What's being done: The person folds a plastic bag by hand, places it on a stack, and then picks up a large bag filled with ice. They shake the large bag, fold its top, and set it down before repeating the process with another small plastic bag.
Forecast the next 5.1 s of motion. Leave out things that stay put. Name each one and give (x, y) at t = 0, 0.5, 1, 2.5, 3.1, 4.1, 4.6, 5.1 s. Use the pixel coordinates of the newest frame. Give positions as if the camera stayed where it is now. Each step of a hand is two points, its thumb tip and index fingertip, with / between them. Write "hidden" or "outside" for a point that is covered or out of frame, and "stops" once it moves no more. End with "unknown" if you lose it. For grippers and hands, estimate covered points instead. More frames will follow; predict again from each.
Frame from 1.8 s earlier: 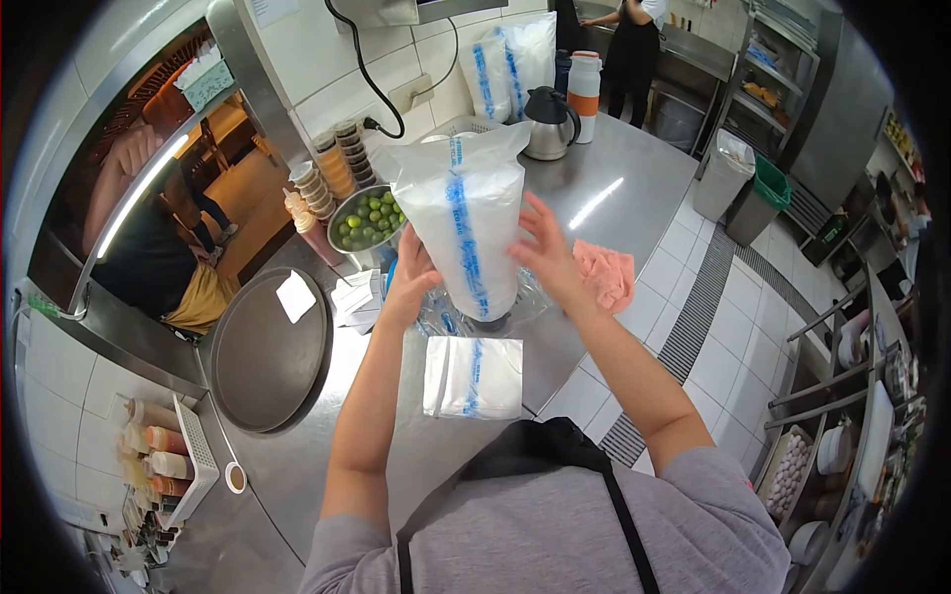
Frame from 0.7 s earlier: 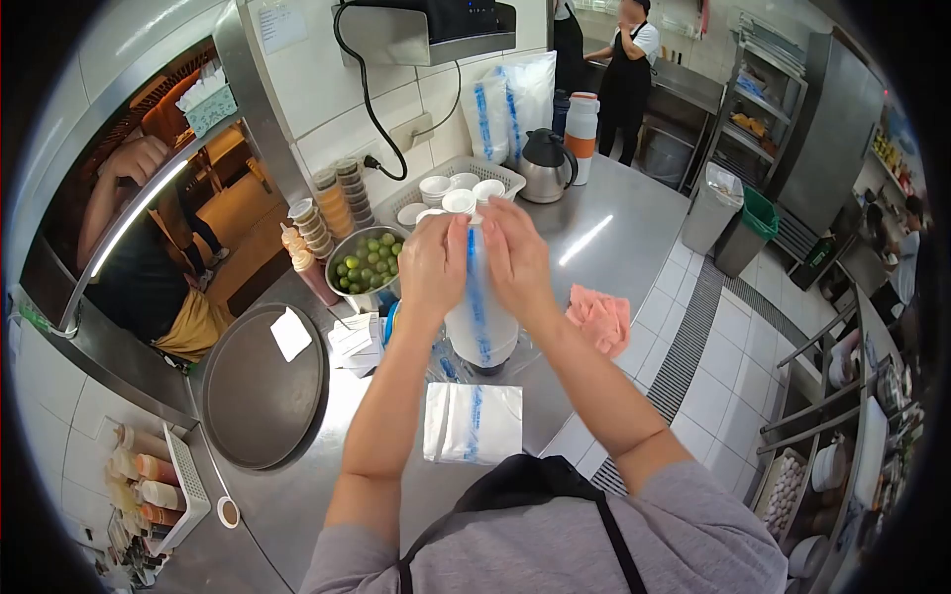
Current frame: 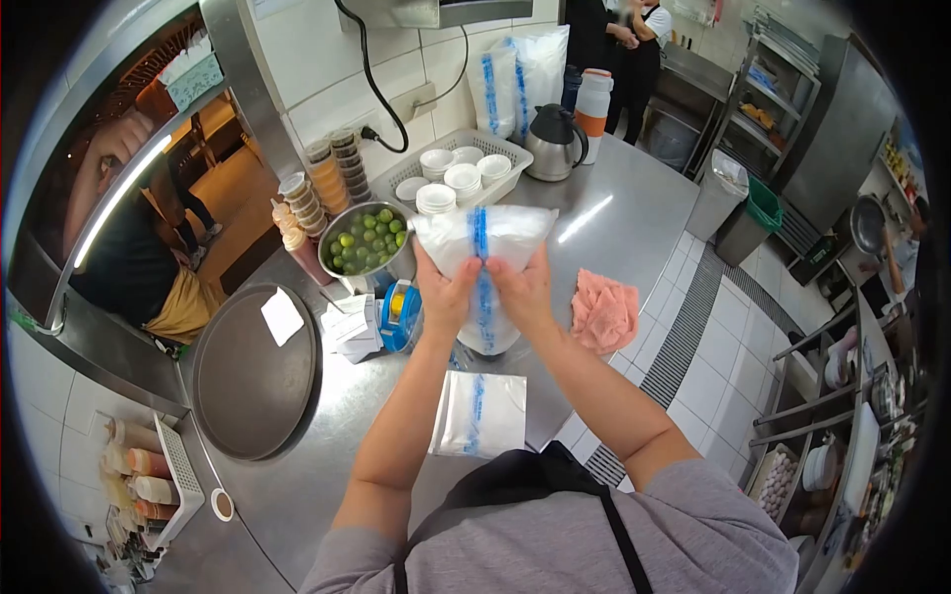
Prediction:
flat stack of folded plastic bags: (478, 413) (475, 415) (483, 429) (480, 444) stops
thin clear plastic bag with blue stripe: hidden hidden hidden (539, 373) (502, 305) (467, 222) (465, 229) (474, 245)
left hand: (475, 255)/(442, 222) (443, 404)/(431, 376) (471, 449)/(459, 419) (470, 286)/(458, 301) (413, 221)/(405, 226) (397, 273)/(413, 259) (442, 253)/(441, 228) (461, 327)/(448, 265)
right hand: (490, 256)/(508, 221) (585, 326)/(586, 307) (502, 429)/(500, 424) (571, 253)/(571, 257) (515, 189)/(511, 193) (534, 262)/(540, 237) (471, 255)/(499, 211) (471, 329)/(504, 259)

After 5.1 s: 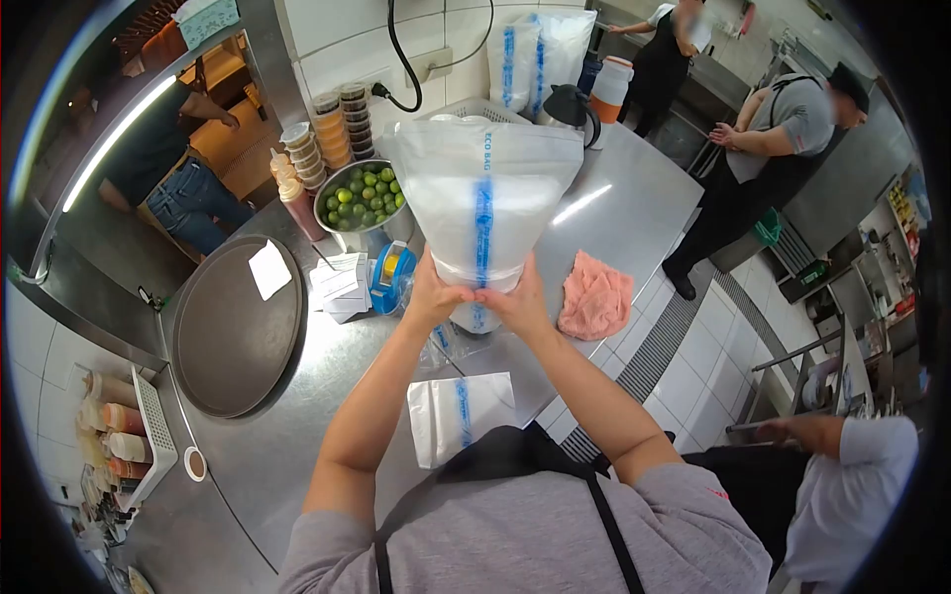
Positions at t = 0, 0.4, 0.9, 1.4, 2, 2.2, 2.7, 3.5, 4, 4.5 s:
flat stack of folded plastic bags: (462, 416) (462, 416) (462, 416) (462, 416) (462, 416) (462, 416) (464, 421) (445, 400) stops
pink cloth: (596, 298) (596, 298) (596, 298) (596, 298) (596, 298) (594, 298) (617, 308) stops
thin clear plastic bag with blue stripe: (481, 211) (481, 231) (482, 240) (478, 245) hidden hidden hidden hidden hidden hidden
thin clear plastic bag with blue stripe: hidden hidden hidden hidden hidden hidden hidden (438, 390) (460, 392) (440, 443)
left hand: (461, 293)/(450, 229) (470, 322)/(455, 268) (476, 195)/(432, 152) (473, 224)/(440, 196) (453, 332)/(429, 286) (414, 373)/(406, 355) (471, 436)/(463, 410) (413, 319)/(398, 324) (389, 310)/(372, 330) (366, 369)/(359, 377)
right hand: (470, 296)/(509, 229) (477, 333)/(505, 265) (469, 230)/(528, 162) (469, 250)/(509, 192) (543, 319)/(547, 289) (571, 318)/(574, 306) (488, 410)/(485, 403) (486, 334)/(498, 338) (527, 356)/(532, 349) (519, 357)/(486, 270)

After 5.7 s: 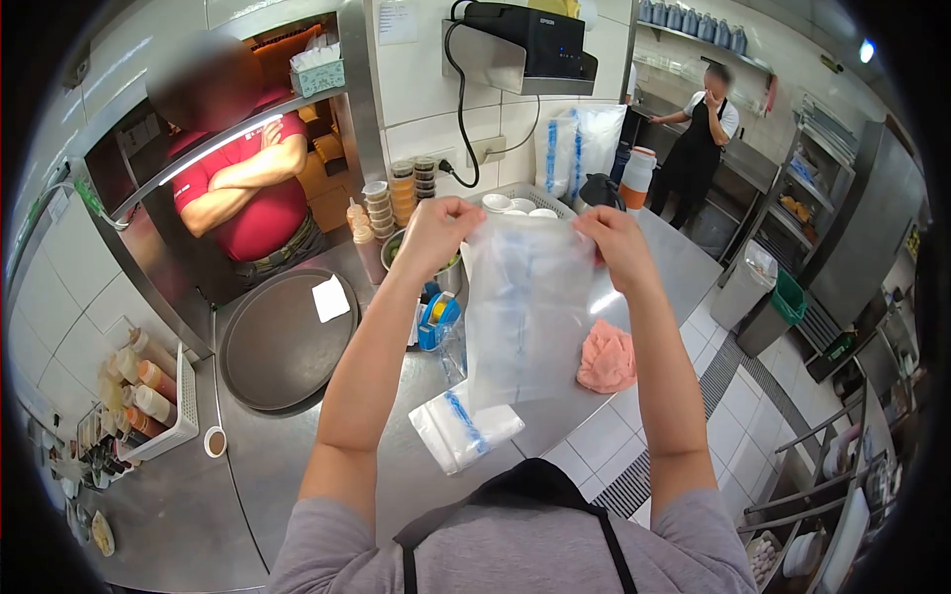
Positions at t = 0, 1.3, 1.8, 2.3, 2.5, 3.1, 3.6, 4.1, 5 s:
tall bundle of nested blue-striped plastic bags: (520, 282) (511, 283) (508, 284) (486, 299) (479, 302) (463, 294) (319, 385) (259, 404) (347, 352)
flat stack of folded plastic bags: (465, 425) (465, 425) (465, 425) (468, 429) (473, 432) (463, 459) (455, 541) (331, 585) (462, 421)
clear plastic wrapper with blue print: (453, 353) (453, 353) (453, 353) (453, 353) (453, 353) (453, 353) (366, 463) (306, 480) (383, 427)
thin clear plastic bag with blue stripe: (528, 304) (512, 258) (508, 286) hidden hidden hidden hidden hidden hidden
left hand: (481, 216)/(477, 225) (492, 252)/(479, 235) (513, 340)/(479, 304) (482, 446)/(438, 436) (480, 444)/(429, 448) (472, 488)/(444, 486) (454, 562)/(437, 559) outside/(326, 593) (458, 442)/(433, 433)
right hand: (576, 225)/(575, 231) (508, 276)/(543, 239) (513, 333)/(524, 295) (521, 332)/(492, 307) (519, 331)/(491, 296) (497, 360)/(481, 301) (371, 442)/(346, 381) (311, 466)/(293, 408) (449, 382)/(428, 338)

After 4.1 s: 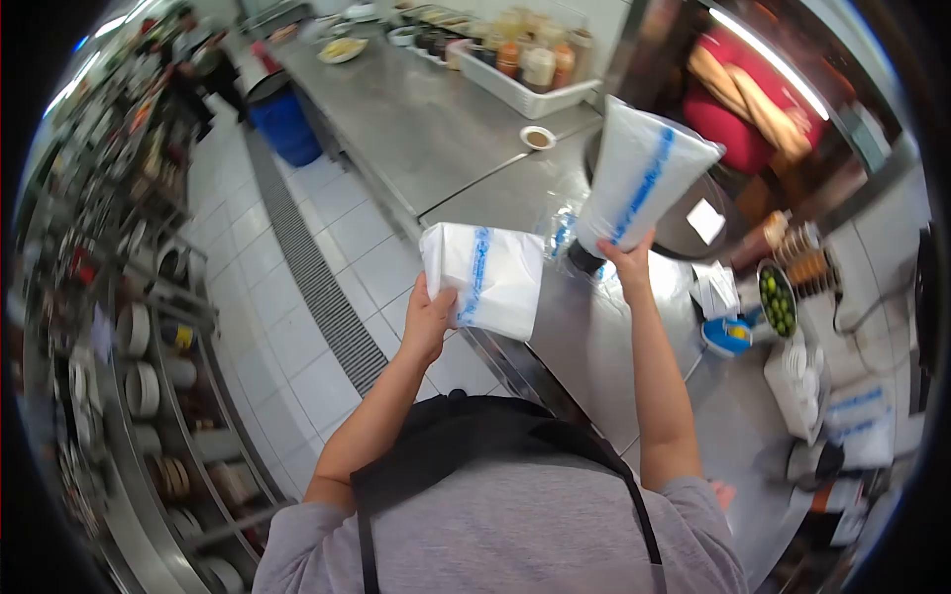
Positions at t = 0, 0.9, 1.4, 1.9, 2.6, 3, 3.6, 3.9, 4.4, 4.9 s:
tall bundle of nested blue-striped plastic bags: (639, 178) (708, 257) (714, 256) (728, 269) stops
flat stack of folded plastic bags: (483, 279) (674, 384) (681, 392) (655, 397) (634, 386) (628, 391) stops
pink cloth: (721, 495) (721, 495) (692, 484) (730, 447) stops
clear plastic wrapper with blue print: (566, 238) (642, 307) (705, 341) (711, 348) stops
thin clear plastic bag with blue stripe: hidden hidden hidden hidden hidden (688, 369) (758, 394) (768, 388) (742, 338) (718, 322)
left hand: (455, 291)/(451, 273) (643, 384)/(642, 357) (700, 321)/(692, 251) (681, 350)/(680, 291) (640, 379)/(646, 364) (680, 327)/(683, 315) (769, 338)/(747, 357) (775, 312)/(761, 318) (736, 210)/(728, 222) (706, 223)/(709, 237)
right hand: (597, 242)/(638, 213) (702, 363)/(734, 332) (706, 464)/(703, 468) (660, 420)/(661, 408) (683, 385)/(686, 375) (730, 357)/(731, 351) (790, 401)/(787, 394) (817, 330)/(815, 335) (782, 265)/(775, 263) (771, 278)/(760, 274)

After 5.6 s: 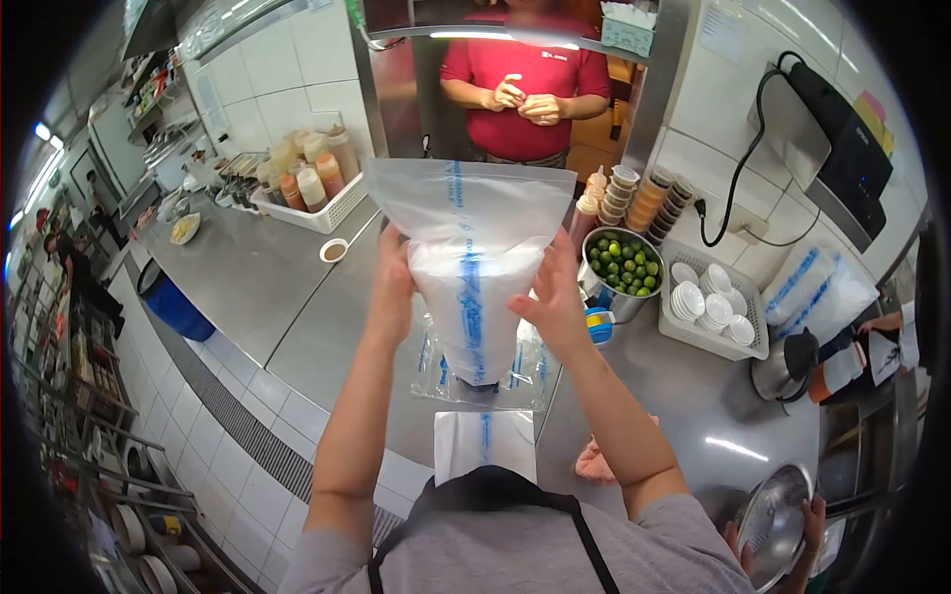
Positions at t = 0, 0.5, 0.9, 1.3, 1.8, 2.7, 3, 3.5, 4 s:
thin clear plastic bag with blue stripe: (473, 252) (473, 250) (480, 285) (479, 289) (471, 265) (474, 239) (473, 261) (476, 282) (476, 308)
left hand: (406, 259)/(415, 227) (462, 290)/(439, 255) (473, 343)/(449, 301) (431, 334)/(422, 286) (390, 194)/(391, 192) (485, 339)/(459, 295) (484, 353)/(467, 308) (484, 364)/(471, 323) (489, 376)/(474, 337)
right hand: (506, 293)/(542, 230) (477, 294)/(507, 246) (487, 342)/(502, 289) (544, 317)/(541, 275) (544, 174)/(532, 174) (477, 343)/(502, 270) (480, 356)/(502, 286) (479, 369)/(502, 299) (481, 381)/(496, 319)

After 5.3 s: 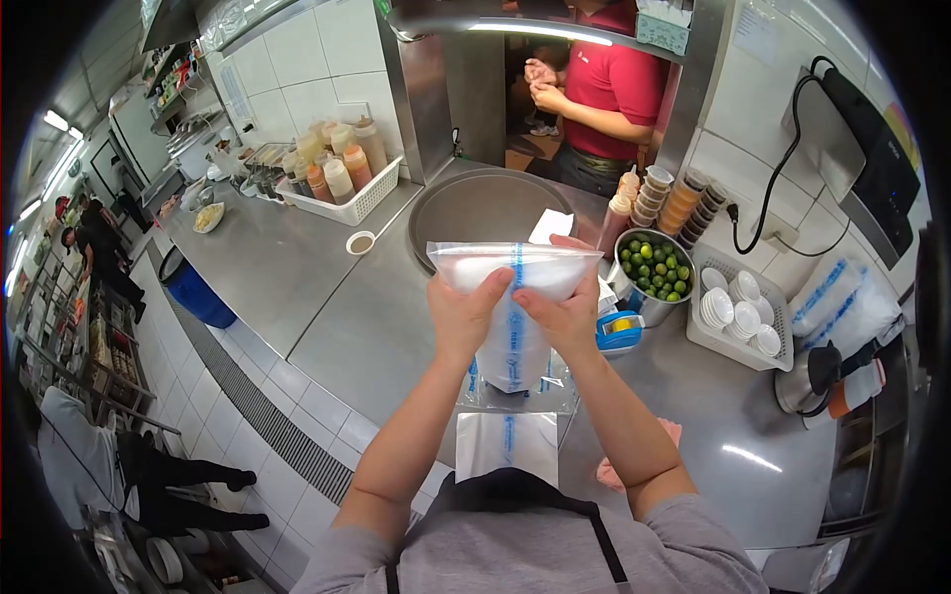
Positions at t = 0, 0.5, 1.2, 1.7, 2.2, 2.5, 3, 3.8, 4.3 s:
tall bundle of nested blue-striped plastic bags: (513, 312) (515, 306) (508, 306) (498, 291) (495, 284) stops
flat stack of folded plastic bags: (507, 444) (507, 444) (507, 444) (507, 444) (512, 441) (518, 433) (526, 450) stops
thin clear plastic bag with blue stripe: (513, 312) (512, 313) (516, 308) (507, 280) hidden hidden hidden hidden hidden
thin clear plastic bag with blue stripe: hidden hidden hidden hidden hidden hidden (526, 402) (553, 439) (516, 328)
left hand: (508, 269)/(493, 258) (507, 280)/(490, 263) (516, 366)/(489, 303) (502, 362)/(475, 305) (496, 471)/(493, 452) (511, 448)/(511, 426) (500, 362)/(498, 354) (525, 372)/(505, 388) (452, 217)/(445, 224)
right hand: (515, 296)/(554, 240) (513, 308)/(550, 249) (514, 366)/(533, 296) (502, 344)/(528, 297) (531, 467)/(528, 460) (540, 427)/(539, 422) (569, 375)/(568, 365) (660, 351)/(655, 356) (569, 209)/(567, 211)

